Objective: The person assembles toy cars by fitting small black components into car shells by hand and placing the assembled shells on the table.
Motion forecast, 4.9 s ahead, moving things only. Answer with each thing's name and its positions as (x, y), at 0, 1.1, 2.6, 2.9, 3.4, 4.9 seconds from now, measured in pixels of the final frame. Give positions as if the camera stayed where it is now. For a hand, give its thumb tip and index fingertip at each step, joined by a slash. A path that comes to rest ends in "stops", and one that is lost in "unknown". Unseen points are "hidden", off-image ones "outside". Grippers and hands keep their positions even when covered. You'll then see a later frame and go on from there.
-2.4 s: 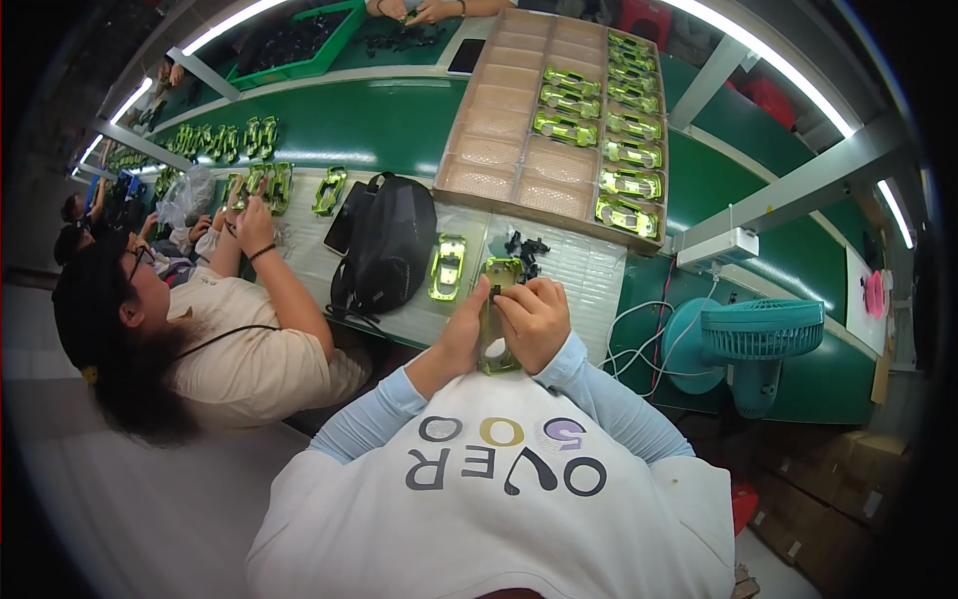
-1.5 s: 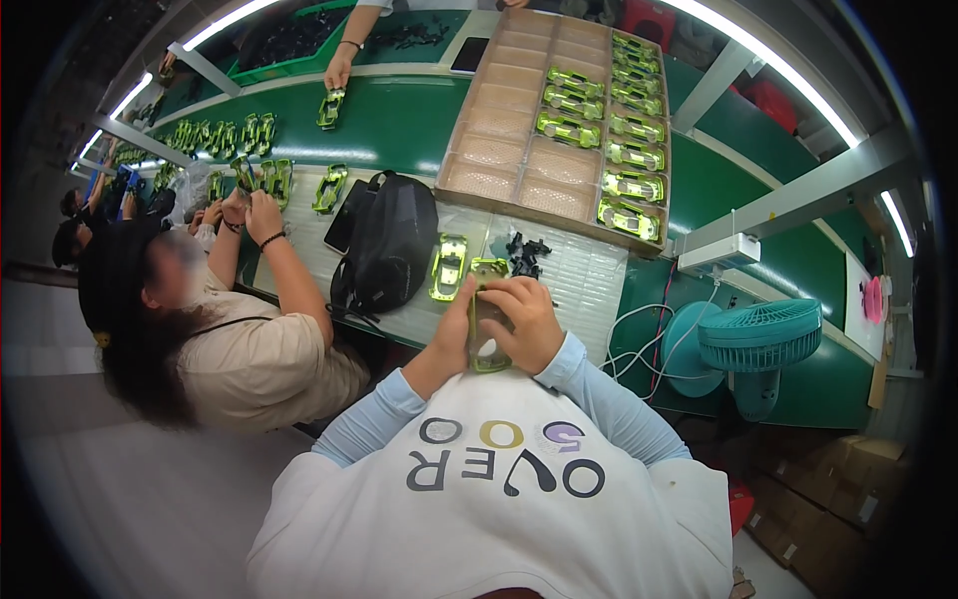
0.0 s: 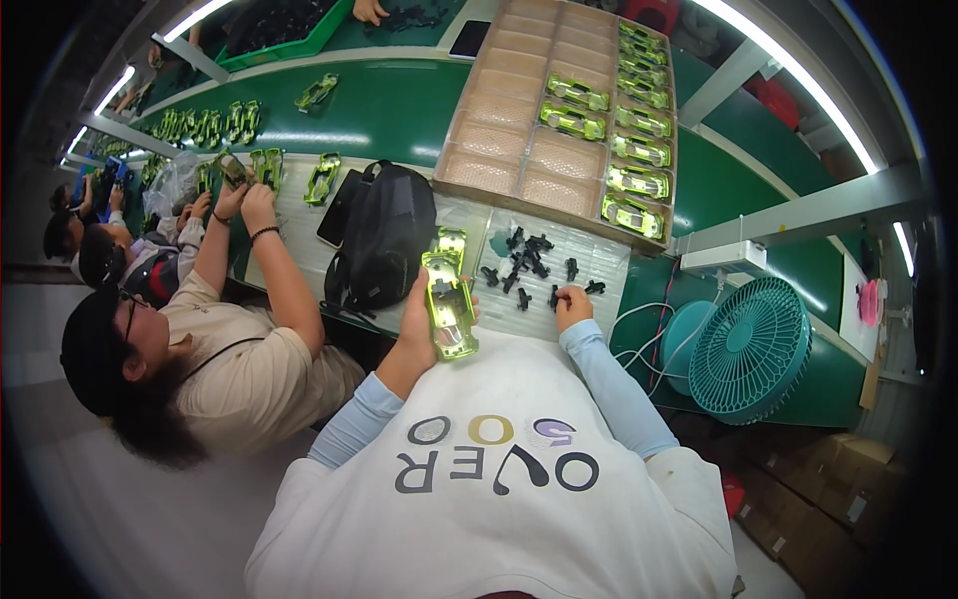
green toy car shell: (449, 307) (465, 315) stops
small black plastic component: (446, 291) hidden hidden hidden hidden (465, 295)
thin black plastic piece: (555, 297) hidden hidden hidden (565, 296) (508, 280)
left hand: (421, 268)/(466, 279) (440, 275)/(477, 288) (448, 273)/(482, 291) (447, 271)/(481, 289) (454, 270)/(488, 287) (438, 271)/(488, 276)
right hand: (564, 297)/(560, 292) (578, 318)/(579, 315) (588, 310)/(591, 306) (587, 308)/(590, 305) (576, 292)/(578, 287) (519, 283)/(518, 273)

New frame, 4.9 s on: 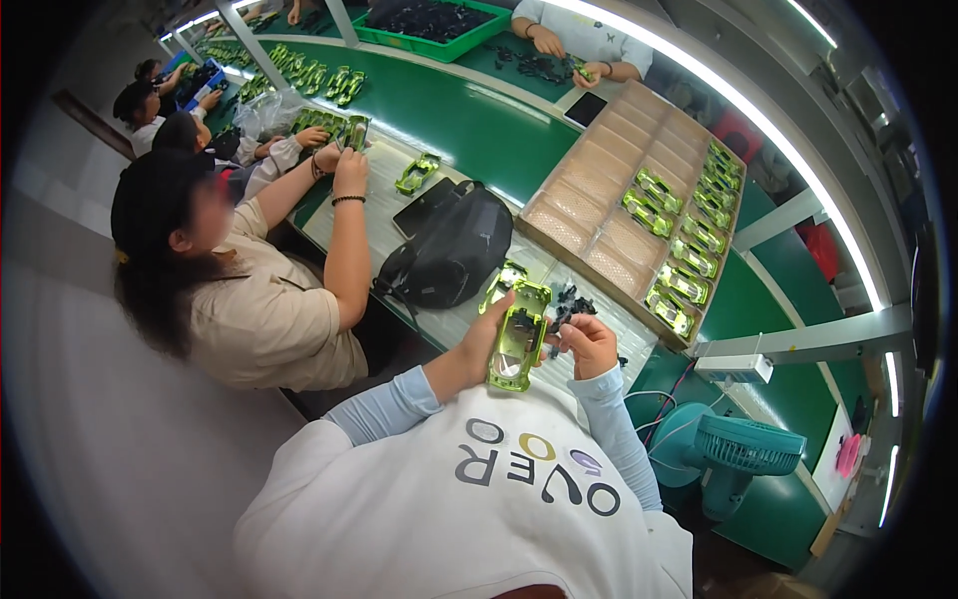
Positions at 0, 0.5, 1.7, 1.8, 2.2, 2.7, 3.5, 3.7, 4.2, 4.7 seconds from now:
thin black plastic piece: (558, 323) (573, 340) (562, 300) (557, 303) stops
left hand: (509, 291)/(547, 312) (529, 299)/(561, 320) (507, 287)/(552, 308) (508, 287)/(554, 310) (512, 292)/(550, 313) (516, 297)/(549, 324) (527, 300)/(556, 325) (517, 297)/(550, 322) stops
right hand: (567, 328)/(568, 320) (578, 345)/(577, 338) (566, 311)/(568, 304) (560, 312)/(559, 307) (553, 304)/(554, 301) (553, 304)/(557, 303) stops

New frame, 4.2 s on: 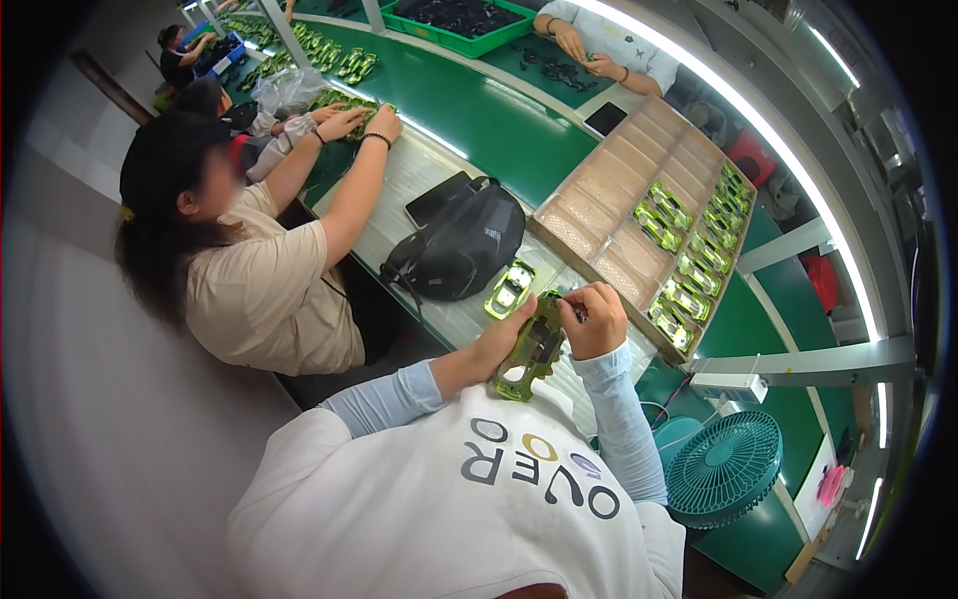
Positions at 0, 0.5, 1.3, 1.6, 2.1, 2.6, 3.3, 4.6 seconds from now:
green toy car shell: (530, 347) (528, 348) (531, 355) (528, 329) (528, 328) (531, 331) (521, 308) (532, 295)
left hand: (530, 295)/(558, 329) (528, 295)/(556, 327) (533, 306)/(561, 335) (515, 287)/(550, 313) (514, 305)/(527, 319) (512, 316)/(494, 284) (496, 323)/(473, 299) (522, 300)/(522, 301)

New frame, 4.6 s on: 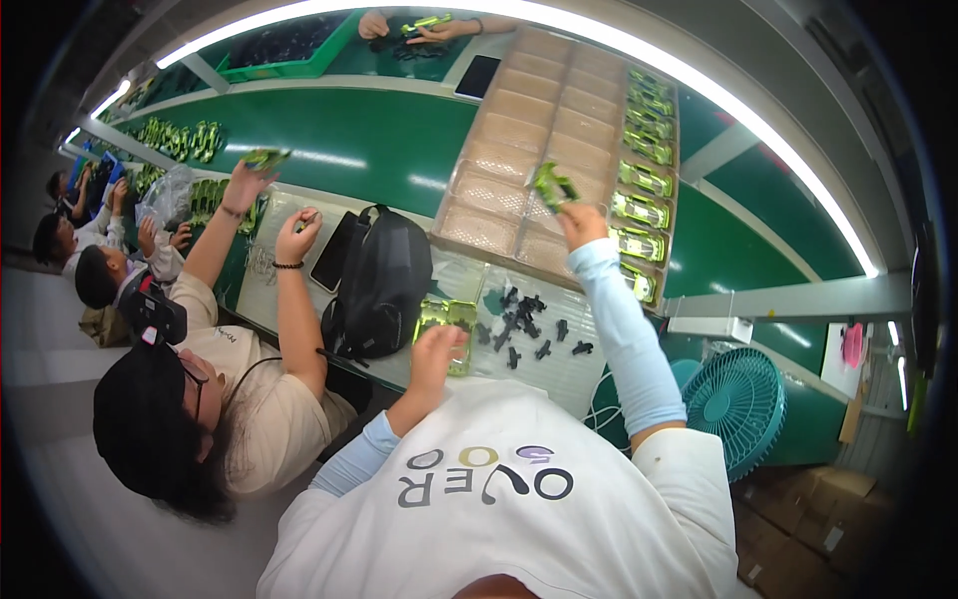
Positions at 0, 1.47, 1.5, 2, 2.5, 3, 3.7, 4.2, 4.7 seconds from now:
green toy car shell: (554, 187) (479, 415) (478, 417) (479, 434) (485, 442) (486, 438) (485, 448) (483, 454) (482, 464)
small black plastic component: hidden (530, 372) (530, 373) (523, 405) (490, 389) (490, 384) stops
left hand: (453, 335)/(456, 331) (464, 365)/(515, 356) (461, 364)/(514, 357) (457, 364)/(512, 364) (461, 367)/(509, 373) (461, 359)/(506, 365) (462, 365)/(500, 370) (464, 369)/(494, 373) (463, 373)/(494, 370)
right hand: (556, 221)/(557, 215) (541, 384)/(543, 377) (539, 385)/(542, 378) (527, 417)/(531, 412) (497, 415)/(493, 403) (501, 399)/(500, 395) (498, 394)/(496, 390) (500, 391)/(497, 385) (495, 396)/(492, 382)

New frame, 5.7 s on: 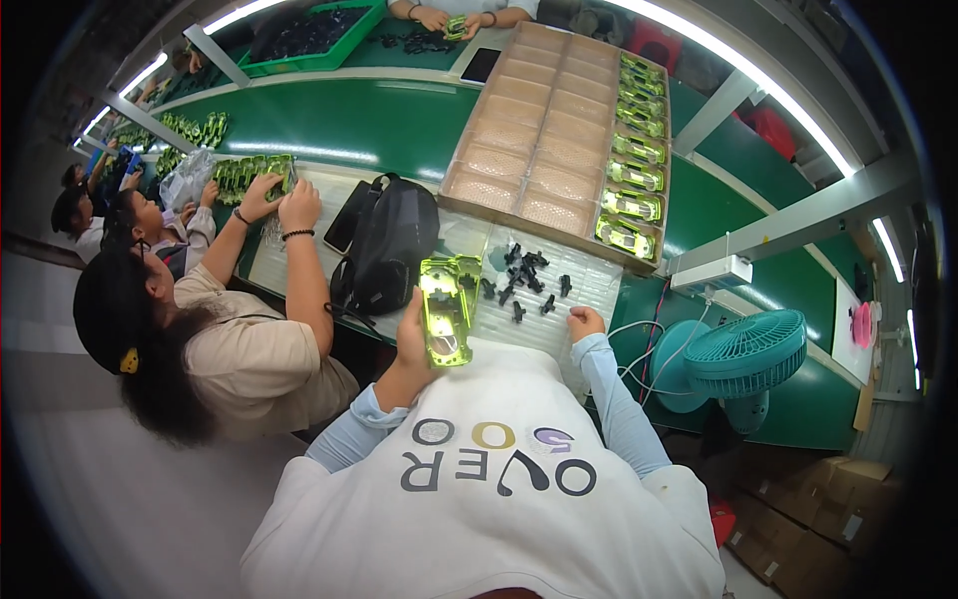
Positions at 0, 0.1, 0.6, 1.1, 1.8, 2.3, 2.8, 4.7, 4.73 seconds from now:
green toy car shell: (445, 314) (436, 313) (441, 318) (443, 313) (581, 291) (598, 302) stops
left hand: (418, 289)/(454, 287) (414, 289)/(450, 286) (412, 293)/(450, 289) (431, 290)/(459, 289) (499, 293)/(508, 286) (555, 322)/(554, 316) (637, 364)/(629, 357) (439, 309)/(449, 301) (435, 305)/(444, 298)
right hand: (565, 315)/(567, 308) (559, 322)/(561, 317) (537, 315)/(541, 300) (514, 310)/(517, 286) (570, 298)/(602, 274) (596, 273)/(627, 256) (620, 163)/(622, 165) (458, 64)/(470, 49) (455, 62)/(467, 47)

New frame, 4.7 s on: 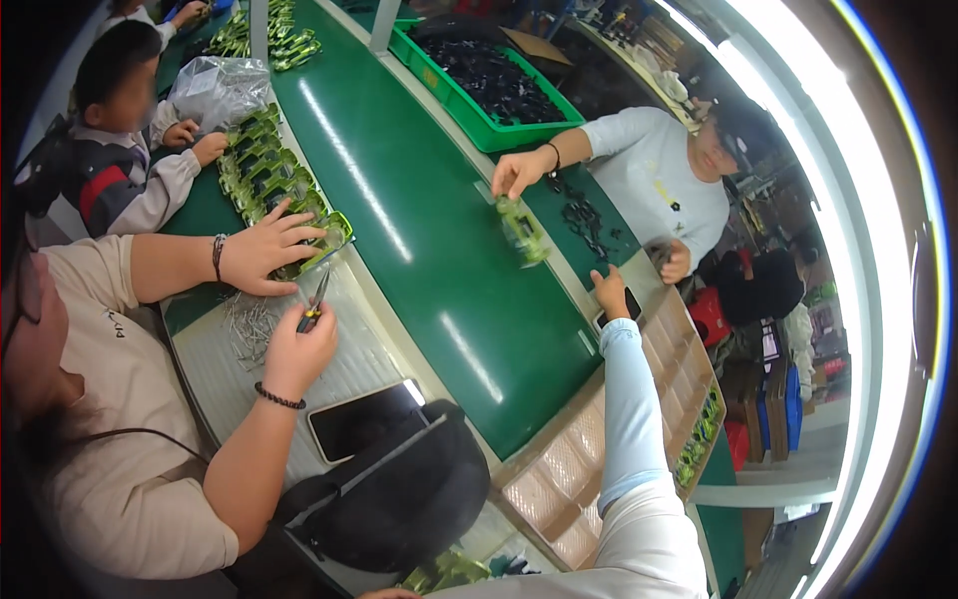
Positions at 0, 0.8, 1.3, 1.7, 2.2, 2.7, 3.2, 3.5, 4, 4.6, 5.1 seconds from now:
bunch of thin black plastic pieces: hidden hidden (614, 450) outside outside outside stops
left hand: (423, 596)/(431, 584) (353, 387)/(373, 425) outside outside outside outside (488, 598)/outside (429, 577)/(457, 588) (431, 588)/outside (446, 593)/outside outside
right hand: (591, 271)/(610, 263) (599, 241)/(603, 250) (618, 417)/(610, 429) outside outside outside outside (516, 596)/outside (513, 596)/(518, 594) outside/(543, 589) outside

